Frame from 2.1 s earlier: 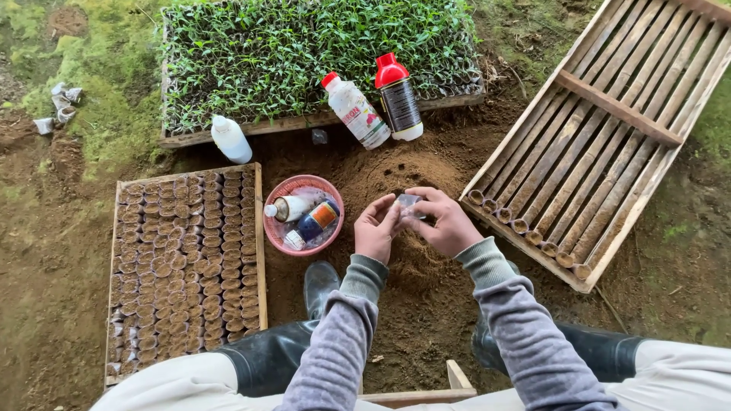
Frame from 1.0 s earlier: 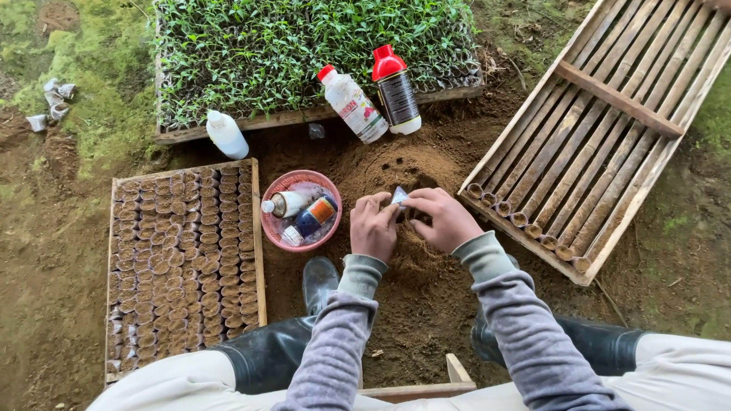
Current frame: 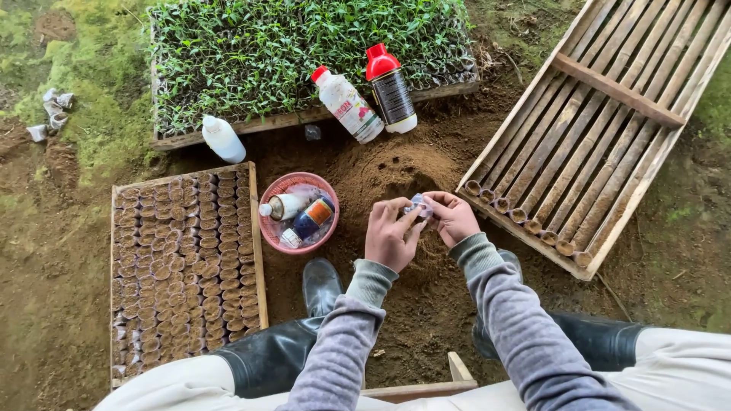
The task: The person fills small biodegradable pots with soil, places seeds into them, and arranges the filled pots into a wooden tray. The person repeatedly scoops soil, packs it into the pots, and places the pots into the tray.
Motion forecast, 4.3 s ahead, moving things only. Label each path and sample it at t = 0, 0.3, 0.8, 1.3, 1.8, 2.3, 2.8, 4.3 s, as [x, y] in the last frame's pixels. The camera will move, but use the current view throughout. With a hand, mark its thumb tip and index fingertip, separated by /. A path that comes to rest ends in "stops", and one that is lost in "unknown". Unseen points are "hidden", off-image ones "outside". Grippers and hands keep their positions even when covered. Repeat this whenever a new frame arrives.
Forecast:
small clear plastic seedling pot: [420, 208] [422, 208] [418, 206] [416, 208] [416, 210] [399, 212] stops
left hand: [423, 221]/[420, 209] [422, 221]/[420, 205] [418, 217]/[416, 217] [415, 216]/[415, 217] [435, 242]/[420, 215] [426, 262]/[405, 218] [414, 262]/[399, 223] [407, 244]/[406, 219]
right hand: [424, 198]/[424, 194] [425, 198]/[424, 194] [423, 198]/[423, 194] [420, 200]/[420, 197] [420, 201]/[420, 199] [439, 215]/[446, 217] [426, 189]/[420, 196] [419, 160]/[406, 183]

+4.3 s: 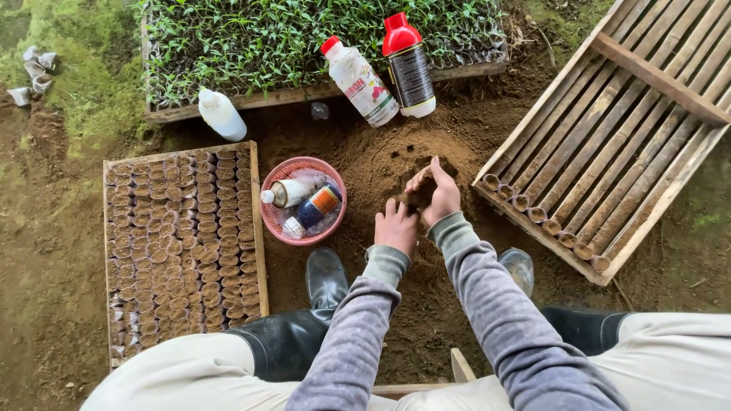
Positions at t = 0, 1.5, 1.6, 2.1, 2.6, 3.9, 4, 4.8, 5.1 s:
small clear plastic seedling pot: [403, 205] [404, 207] [404, 205] [403, 206] [404, 206] [397, 214] [399, 212] [399, 219] [390, 215]
left hand: [416, 243]/[416, 216] [414, 241]/[411, 216] [413, 240]/[411, 215] [410, 240]/[410, 217] [409, 236]/[411, 217] [380, 198]/[404, 212] [378, 192]/[409, 206] [382, 178]/[400, 206] [370, 191]/[390, 222]
right hand: [436, 156]/[420, 181] [435, 182]/[420, 191] [439, 170]/[426, 186] [422, 166]/[406, 194] [410, 185]/[410, 208] [405, 218]/[405, 216] [403, 218]/[403, 216] [391, 229]/[386, 208] [415, 197]/[411, 188]

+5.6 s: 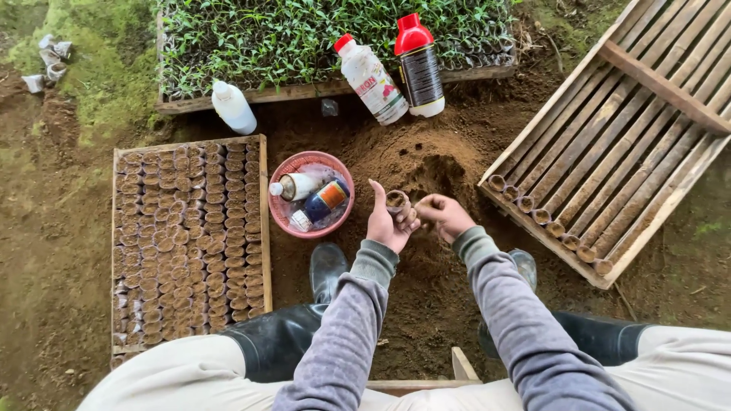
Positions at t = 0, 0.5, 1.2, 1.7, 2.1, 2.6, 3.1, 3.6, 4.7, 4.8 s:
small clear plastic seedling pot: [396, 203] [419, 206] [425, 207] [427, 210] [426, 211] [433, 214] [428, 211] [411, 190] [403, 192] [400, 193]
left hand: [369, 183]/[399, 210] [394, 182]/[427, 207] [406, 180]/[437, 197] [411, 174]/[438, 198] [408, 160]/[443, 187] [420, 178]/[445, 205] [407, 172]/[443, 199] [388, 169]/[420, 179] [376, 169]/[407, 200] [375, 170]/[404, 201]
right hand: [415, 211]/[419, 206] [484, 146]/[455, 163] [481, 148]/[449, 185] [476, 149]/[446, 182] [475, 151]/[448, 189] [437, 158]/[421, 167] [432, 164]/[420, 163] [408, 199]/[411, 196] [434, 173]/[429, 168] [421, 210]/[423, 199]

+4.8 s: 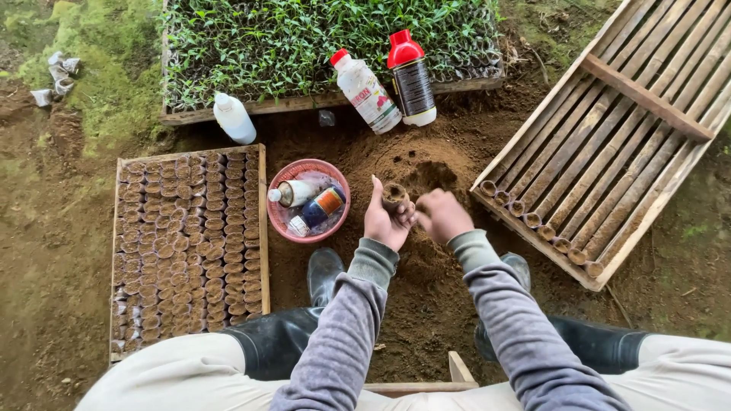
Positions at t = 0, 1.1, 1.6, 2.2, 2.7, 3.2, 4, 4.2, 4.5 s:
small clear plastic seedling pot: [394, 196] [419, 207] [421, 210] [423, 213] [461, 228] [628, 244] [618, 285] [618, 284] [618, 277]
left hand: [369, 175]/[398, 204] [405, 184]/[425, 205] [419, 191]/[428, 206] [391, 187]/[434, 206] [438, 186]/[483, 214] [530, 219]/[533, 248] [589, 265]/[582, 264] stops
right hand: [416, 215]/[417, 205] [459, 154]/[433, 186] [404, 182]/[411, 169] [420, 233]/[410, 193] [463, 230]/[460, 221] [619, 253]/[615, 235] [610, 290]/[616, 280] [609, 288]/[615, 277] [608, 280]/[614, 269]

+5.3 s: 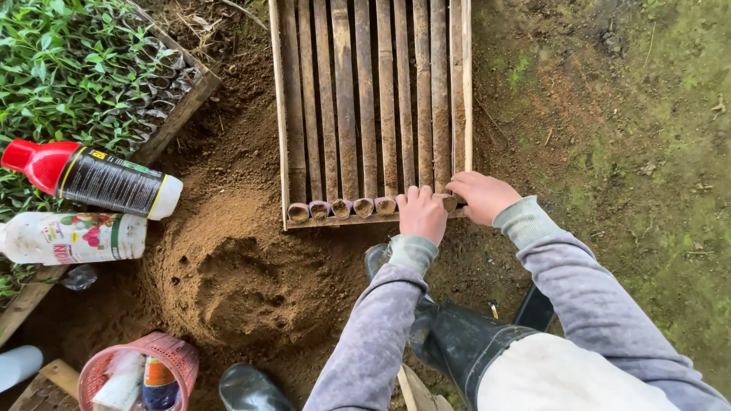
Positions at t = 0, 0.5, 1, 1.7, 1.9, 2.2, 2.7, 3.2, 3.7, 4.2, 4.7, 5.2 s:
small clear plastic sleeve: hidden hidden hidden hidden hidden hidden hidden hidden hidden [119, 357] [201, 342] [209, 352]
left hand: [440, 207]/[434, 207] [439, 205]/[434, 208] [443, 218]/[442, 192] [407, 245]/[396, 212] [344, 282]/[331, 250] [283, 338]/[248, 316] [263, 340]/[261, 354] [164, 356]/[167, 354] [154, 369]/[153, 359] [138, 368]/[136, 358] [204, 346]/[189, 345] [217, 352]/[199, 349]
right hand: [468, 208]/[454, 191] [463, 222]/[447, 193] [464, 221]/[445, 183] [461, 222]/[459, 176] [464, 234]/[462, 172] [385, 322]/[345, 236] [203, 322]/[206, 284] [223, 369]/[250, 304] [215, 376]/[253, 303] [284, 322]/[274, 278] [231, 323]/[238, 327] [259, 321]/[259, 312]

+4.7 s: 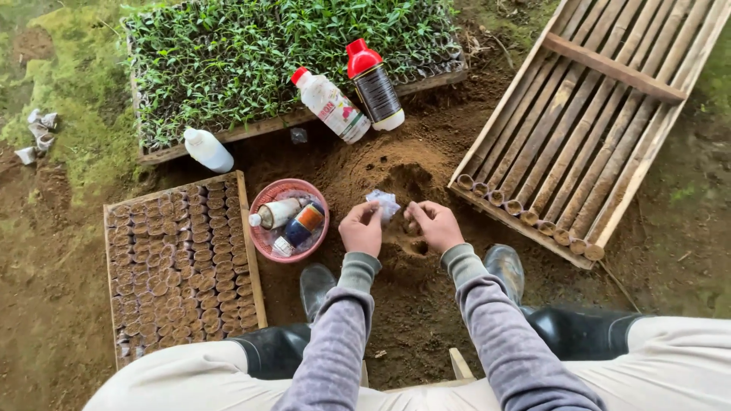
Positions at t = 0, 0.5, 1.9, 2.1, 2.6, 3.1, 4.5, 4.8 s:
small clear plastic sleeve: [383, 204] [377, 216] [382, 224] [383, 222] [391, 224] [375, 228] [395, 231] [394, 231]
left hand: [381, 209]/[376, 201] [381, 220]/[373, 210] [381, 227]/[375, 224] [381, 225]/[376, 221] [388, 220]/[379, 216] [377, 225]/[369, 219] [392, 250]/[396, 229] [393, 221]/[384, 206]
right hand: [411, 204]/[407, 213] [414, 222]/[416, 218] [405, 244]/[400, 230] [409, 235]/[401, 226] [402, 212]/[401, 204] [421, 220]/[419, 218] [430, 221]/[420, 206] [412, 201]/[405, 211]

